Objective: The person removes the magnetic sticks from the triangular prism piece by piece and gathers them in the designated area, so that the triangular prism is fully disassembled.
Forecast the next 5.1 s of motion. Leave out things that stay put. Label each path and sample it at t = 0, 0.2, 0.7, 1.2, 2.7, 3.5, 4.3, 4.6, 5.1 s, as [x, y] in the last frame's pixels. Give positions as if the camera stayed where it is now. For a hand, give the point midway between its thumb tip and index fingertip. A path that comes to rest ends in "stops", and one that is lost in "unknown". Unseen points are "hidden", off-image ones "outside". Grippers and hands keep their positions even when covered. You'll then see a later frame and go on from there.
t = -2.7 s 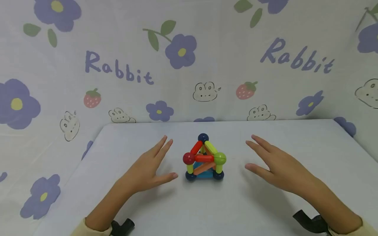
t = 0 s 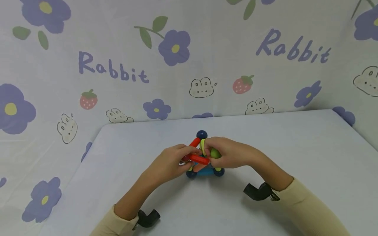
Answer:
green magnetic ball: [215, 153] [216, 150] [226, 132] [227, 122] [217, 128] stops
short lime magnetic stick: [203, 147] [203, 147] [203, 147] [203, 147] [203, 147] [203, 147] [203, 147] [203, 144] [218, 141]
right hand: [213, 155] [212, 152] [221, 132] [223, 123] [216, 129] [217, 134] [206, 148] [208, 146] [221, 142]

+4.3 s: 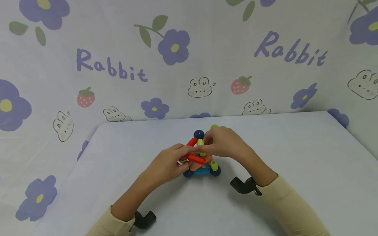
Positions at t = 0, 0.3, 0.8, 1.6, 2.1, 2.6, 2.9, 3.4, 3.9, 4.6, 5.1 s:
short lime magnetic stick: [201, 146] [201, 144] [216, 141] [231, 145] stops
short lime magnetic stick: [214, 165] [214, 165] [214, 165] [214, 165] [214, 165] [214, 165] [214, 165] [215, 167] [221, 156] [229, 142] [231, 145]
right hand: [204, 147] [206, 145] [218, 142] [232, 143] [232, 143] [231, 141] [229, 141] [216, 162] [220, 161] [227, 142] [230, 146]

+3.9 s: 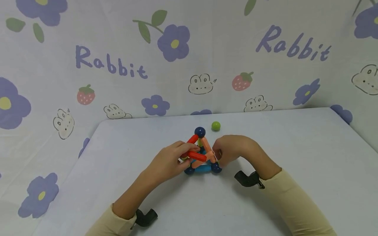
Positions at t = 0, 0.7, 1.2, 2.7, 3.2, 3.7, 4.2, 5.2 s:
short lime magnetic stick: [222, 154] [230, 139] [232, 142] [231, 144] [232, 144] stops
long orange magnetic stick: [201, 161] [201, 161] [201, 161] [201, 161] [201, 161] [205, 168] [209, 175] [250, 157]
short red magnetic stick: [197, 156] [197, 156] [197, 156] [197, 156] [201, 158] [203, 158] [197, 167] [197, 167]
right hand: [221, 159] [228, 139] [231, 144] [231, 141] [218, 145] [207, 163] [212, 173] [248, 154]

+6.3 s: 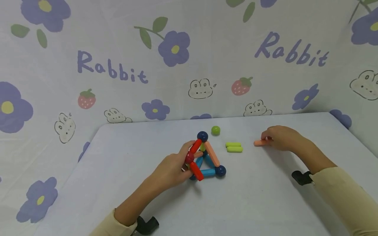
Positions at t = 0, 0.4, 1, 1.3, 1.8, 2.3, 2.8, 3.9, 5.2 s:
short red magnetic stick: [197, 171] [197, 171] [197, 171] [197, 171] [200, 173] [229, 142] [231, 139] [226, 141] hidden
right hand: [261, 141] [259, 141] [242, 143] [211, 160] [202, 170] [229, 142] [231, 137] [226, 140] [207, 147]

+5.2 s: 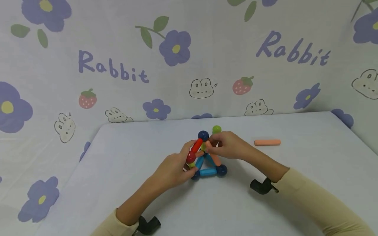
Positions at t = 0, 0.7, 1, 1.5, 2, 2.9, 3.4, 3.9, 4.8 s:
long orange magnetic stick: [213, 153] [224, 142] [236, 147] [259, 145] [266, 147] [262, 149] [258, 151] stops
dark blue magnetic ball: [203, 136] [203, 136] [203, 136] [203, 136] [203, 136] [203, 136] [203, 136] [206, 137] [225, 110]
right hand: [209, 147] [220, 140] [234, 146] [254, 145] [261, 144] [244, 142] [206, 136] [203, 139] [221, 112]

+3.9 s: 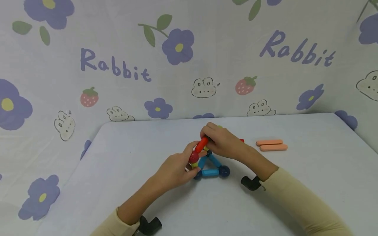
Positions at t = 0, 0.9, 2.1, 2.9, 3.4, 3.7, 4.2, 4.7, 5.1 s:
dark blue magnetic ball: [208, 137] [228, 110] [228, 127] [229, 131] stops
short red magnetic stick: [201, 145] [201, 145] [201, 145] [201, 145] [201, 145] [201, 145] [200, 145] [204, 139] [226, 129]
right hand: [205, 139] [223, 112] [225, 129] [226, 129] [228, 129] [228, 129] [205, 145] [205, 140] [223, 130]

